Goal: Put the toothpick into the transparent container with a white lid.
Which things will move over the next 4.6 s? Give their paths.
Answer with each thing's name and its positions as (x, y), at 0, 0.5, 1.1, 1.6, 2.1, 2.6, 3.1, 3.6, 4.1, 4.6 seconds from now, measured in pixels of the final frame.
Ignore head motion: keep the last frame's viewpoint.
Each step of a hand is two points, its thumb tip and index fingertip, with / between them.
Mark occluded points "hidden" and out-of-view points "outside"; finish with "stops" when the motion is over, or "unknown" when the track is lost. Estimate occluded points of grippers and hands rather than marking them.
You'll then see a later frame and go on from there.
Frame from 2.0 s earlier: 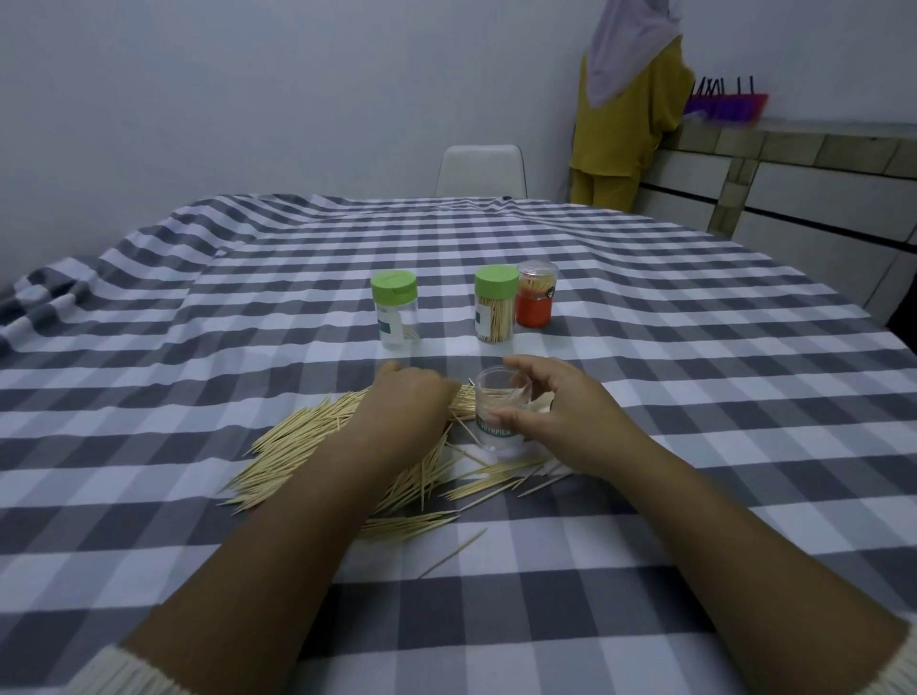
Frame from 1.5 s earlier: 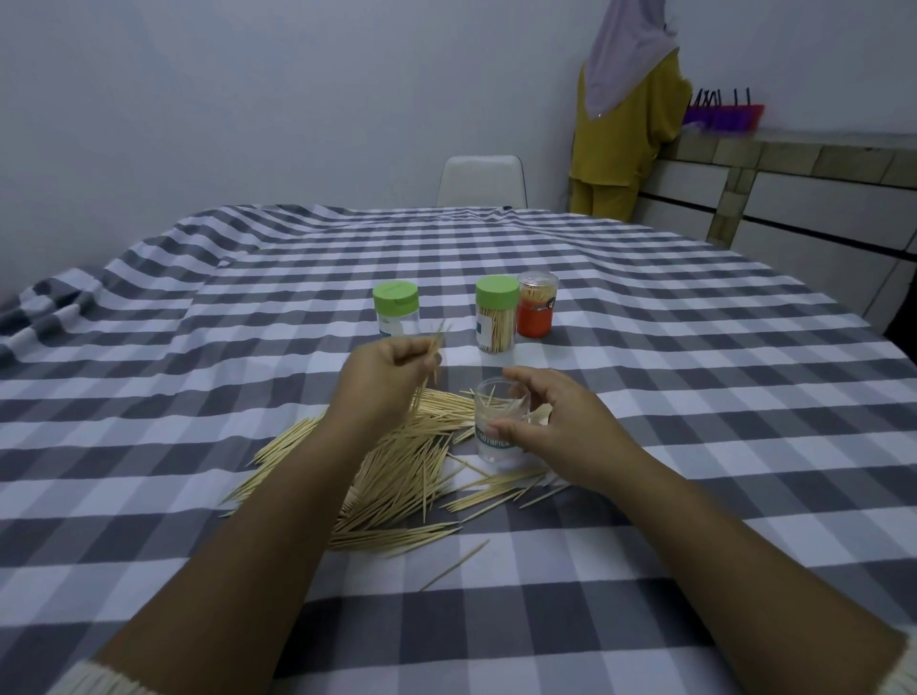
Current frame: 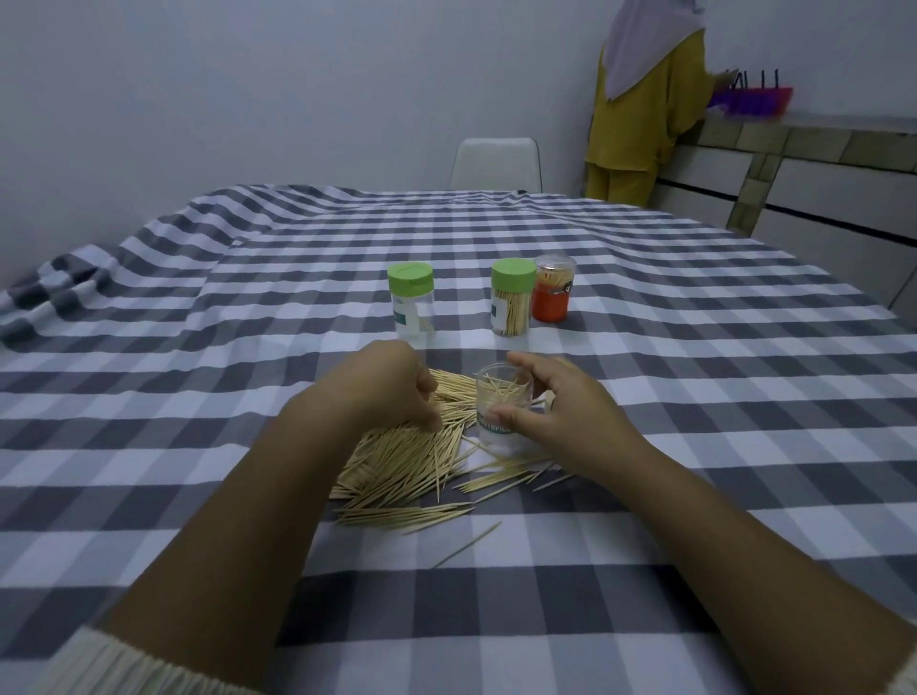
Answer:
open transparent container: (504, 406) (499, 405) (499, 406) (493, 405) (486, 401) (487, 405) stops
small bunch of toothpicks: hidden hidden (444, 305) (488, 389) hidden hidden hidden hidden hidden hidden
small bunch of toothpicks: hidden hidden hidden hidden hidden hidden (417, 354) (401, 338) (439, 339) (484, 392)
left hand: (445, 421)/(434, 401) (438, 374)/(451, 364) (444, 301)/(449, 284) (490, 357)/(491, 339) (430, 398)/(425, 365) (420, 401)/(434, 393) (418, 357)/(419, 334) (406, 328)/(419, 323) (441, 324)/(456, 319) (476, 340)/(491, 340)
right hand: (483, 404)/(502, 338) (479, 407)/(498, 338) (476, 407)/(496, 338) (472, 405)/(489, 336) stops

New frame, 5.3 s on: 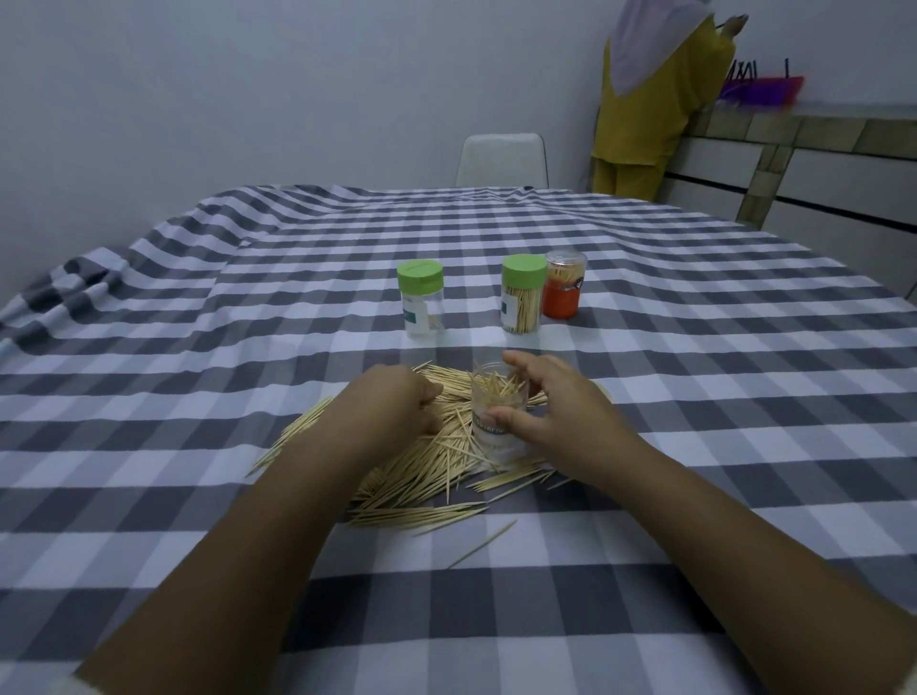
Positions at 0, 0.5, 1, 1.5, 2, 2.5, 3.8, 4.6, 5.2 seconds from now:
small bunch of toothpicks: hidden hidden (423, 329) (476, 358) (488, 372) hidden hidden hidden hidden
small bunch of toothpicks: hidden hidden hidden hidden hidden hidden (427, 334) (498, 387) hidden
left hand: (439, 416)/(441, 381) (436, 380)/(437, 391) (418, 307)/(430, 301) (468, 326)/(477, 323) (490, 342)/(497, 336) (456, 357)/(466, 351) (433, 318)/(431, 301) (495, 342)/(506, 323) (436, 406)/(447, 368)

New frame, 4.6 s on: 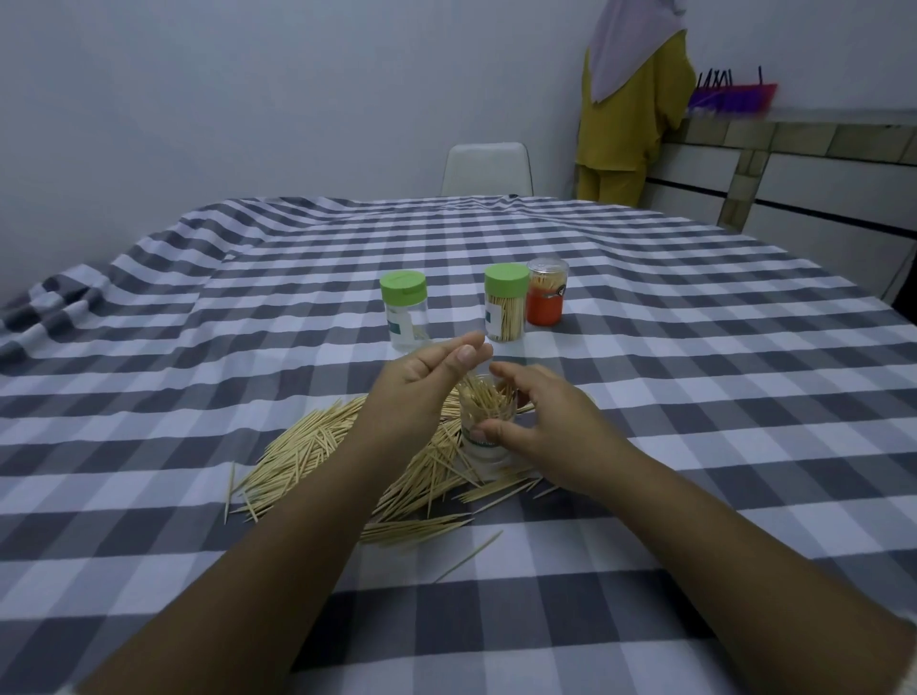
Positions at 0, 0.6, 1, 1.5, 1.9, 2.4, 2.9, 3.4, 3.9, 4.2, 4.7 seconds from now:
small bunch of toothpicks: hidden hidden hidden (426, 343) (450, 354) (474, 388) hidden hidden hidden hidden hidden
small bunch of toothpicks: hidden hidden hidden hidden hidden hidden hidden hidden (417, 360) (398, 353) (427, 345)
left hand: (476, 352)/(487, 333) (422, 417)/(433, 378) (418, 383)/(428, 369) (420, 322)/(415, 297) (443, 333)/(439, 312) (475, 349)/(468, 335) (450, 337)/(474, 347) (423, 412)/(439, 385) (425, 359)/(436, 360) (400, 335)/(408, 327) (410, 321)/(415, 308)

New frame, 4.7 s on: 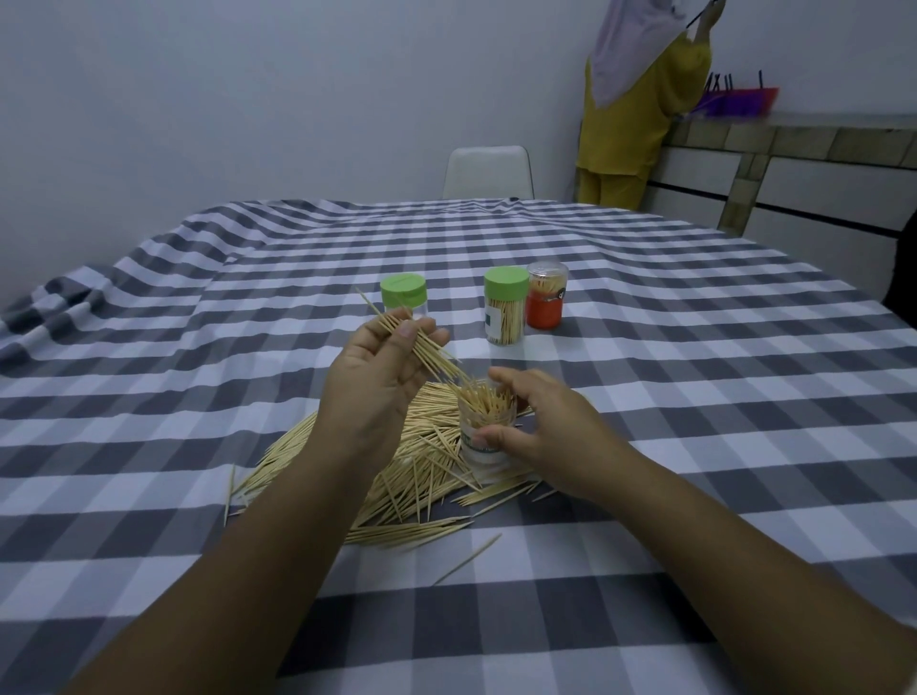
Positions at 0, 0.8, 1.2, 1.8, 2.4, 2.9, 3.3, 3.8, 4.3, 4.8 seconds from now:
small bunch of toothpicks: (427, 348) (485, 398) hidden hidden hidden hidden hidden hidden hidden hidden
small bunch of toothpicks: hidden hidden hidden hidden (426, 379) (420, 365) (426, 355) (434, 352) (483, 401) hidden
left hand: (410, 324)/(415, 311) (476, 373)/(491, 357) (492, 386)/(500, 330) (438, 432)/(431, 387) (411, 384)/(424, 358) (421, 352)/(433, 352) (424, 343)/(445, 336) (438, 331)/(450, 328) (471, 364)/(488, 358) (429, 413)/(436, 398)

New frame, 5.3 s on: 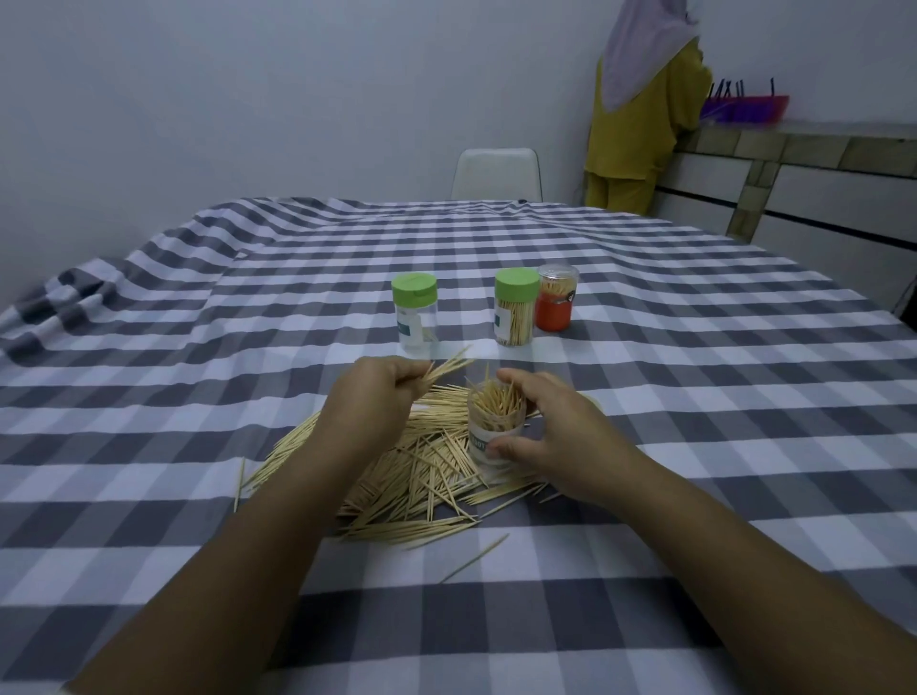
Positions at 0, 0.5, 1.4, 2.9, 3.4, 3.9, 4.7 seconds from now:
small bunch of toothpicks: (438, 371) (423, 333) (479, 383) hidden hidden hidden hidden
left hand: (426, 373)/(430, 356) (430, 340)/(438, 326) (469, 354)/(484, 351) (512, 372)/(501, 371) (437, 379)/(439, 360) (426, 411)/(448, 407) (417, 336)/(433, 341)

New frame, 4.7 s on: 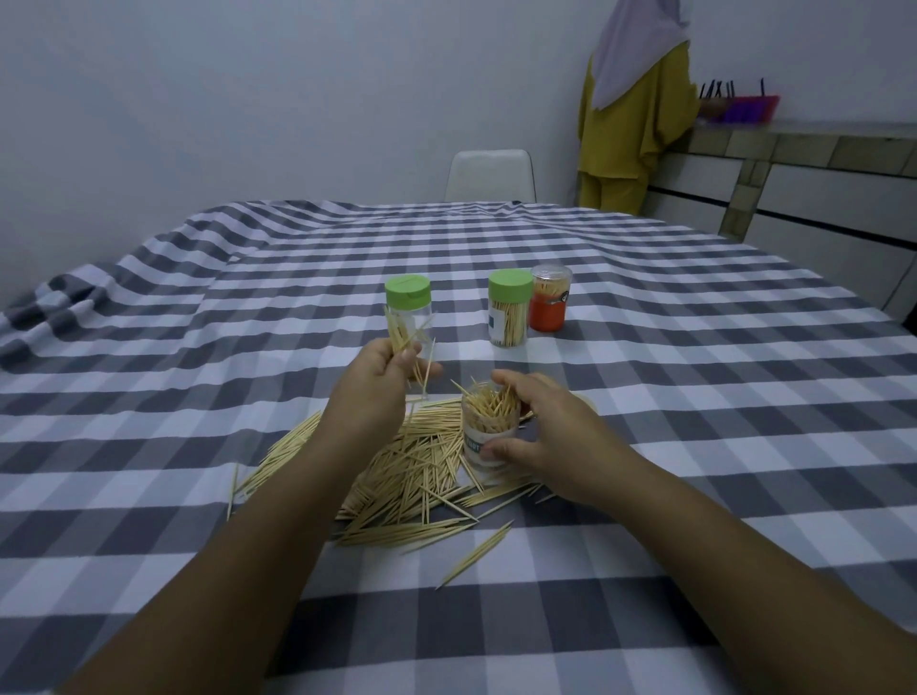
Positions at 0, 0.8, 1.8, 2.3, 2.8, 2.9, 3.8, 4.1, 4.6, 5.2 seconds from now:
small bunch of toothpicks: (410, 355) (464, 378) hidden hidden hidden hidden hidden hidden hidden hidden
small bunch of toothpicks: hidden hidden hidden hidden (422, 370) (418, 361) (477, 370) (486, 389) (493, 400) hidden
left hand: (410, 338)/(426, 343) (471, 351)/(496, 350) (442, 413)/(440, 380) (424, 412)/(452, 398) (426, 356)/(437, 349) (417, 345)/(430, 337) (485, 363)/(491, 355) (484, 359)/(495, 358) (489, 361)/(496, 352) (488, 366)/(492, 326)

